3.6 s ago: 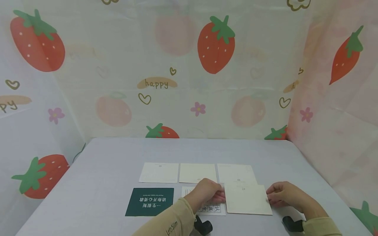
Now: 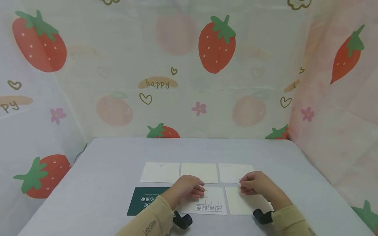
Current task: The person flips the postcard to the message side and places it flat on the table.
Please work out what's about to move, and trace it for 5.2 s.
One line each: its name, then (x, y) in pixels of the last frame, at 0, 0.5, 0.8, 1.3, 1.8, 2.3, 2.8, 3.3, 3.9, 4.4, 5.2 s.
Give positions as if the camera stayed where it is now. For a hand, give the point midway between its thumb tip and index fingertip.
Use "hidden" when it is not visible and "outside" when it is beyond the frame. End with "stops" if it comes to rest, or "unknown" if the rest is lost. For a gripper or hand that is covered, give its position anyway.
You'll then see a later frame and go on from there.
left hand: (200, 179) (186, 177) (182, 178) (177, 178) (177, 179) (177, 178) (178, 178) (182, 183) (183, 185) (183, 185) (183, 181)
right hand: (235, 179) (225, 182) (223, 183) (221, 184) (220, 185) stops

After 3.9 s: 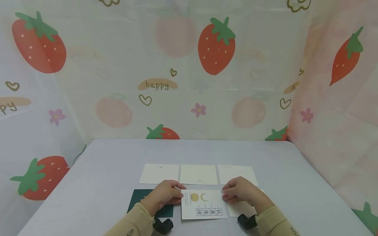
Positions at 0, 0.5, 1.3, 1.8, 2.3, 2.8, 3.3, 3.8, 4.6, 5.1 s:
white sun and moon postcard: (203, 204) (203, 203) (204, 199) (204, 198) (204, 194) (204, 190) (203, 188) (203, 184) stops
left hand: (183, 187) (183, 186) (182, 183) (182, 184) (183, 187) (184, 188) (182, 184) (182, 181) stops

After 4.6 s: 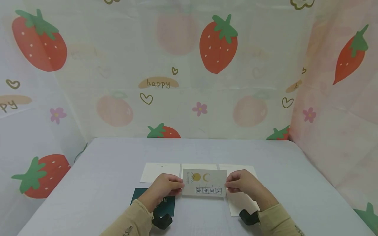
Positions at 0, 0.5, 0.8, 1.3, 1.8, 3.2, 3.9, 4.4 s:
white sun and moon postcard: (204, 183) (205, 182) (205, 182) (205, 182) (205, 186) (204, 189) (204, 192) (202, 196)

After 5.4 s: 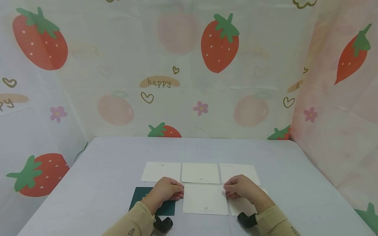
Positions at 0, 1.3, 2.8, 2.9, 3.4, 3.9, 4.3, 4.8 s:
left hand: (182, 183) (182, 183) (170, 177) (168, 177) (153, 176) (140, 178) (133, 181) (133, 183)
right hand: (219, 183) (219, 182) (201, 169) (199, 169) (186, 173) (181, 177) (177, 181) (176, 182)

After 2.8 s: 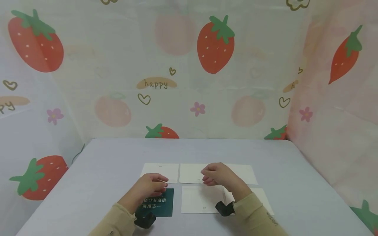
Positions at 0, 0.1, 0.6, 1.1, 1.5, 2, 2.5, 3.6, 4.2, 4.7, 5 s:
dark green postcard with white back: (150, 202) (150, 202) (150, 202) (150, 202) (150, 202) (150, 202) (151, 202) (152, 202) (153, 199) (155, 195) (156, 192)
left hand: (167, 178) (166, 178) (151, 177) (137, 179) (131, 182) (130, 184) (132, 184) (136, 186) (136, 184) (137, 182) (138, 180)
right hand: (199, 170) (196, 170) (184, 174) (178, 178) (175, 181) (173, 183) (173, 183) (174, 184) (175, 186) (175, 186) (176, 183)

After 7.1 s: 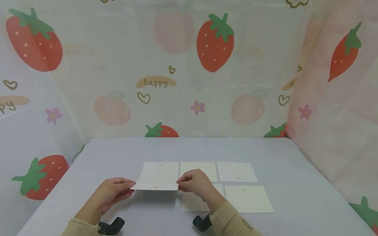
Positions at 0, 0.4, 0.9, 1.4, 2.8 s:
dark green postcard with white back: (156, 185) (156, 184) (158, 185) (157, 192) (159, 195)
left hand: (137, 179) (137, 179) (138, 183) (137, 189) (138, 190)
right hand: (177, 179) (177, 179) (179, 180) (179, 187) (180, 190)

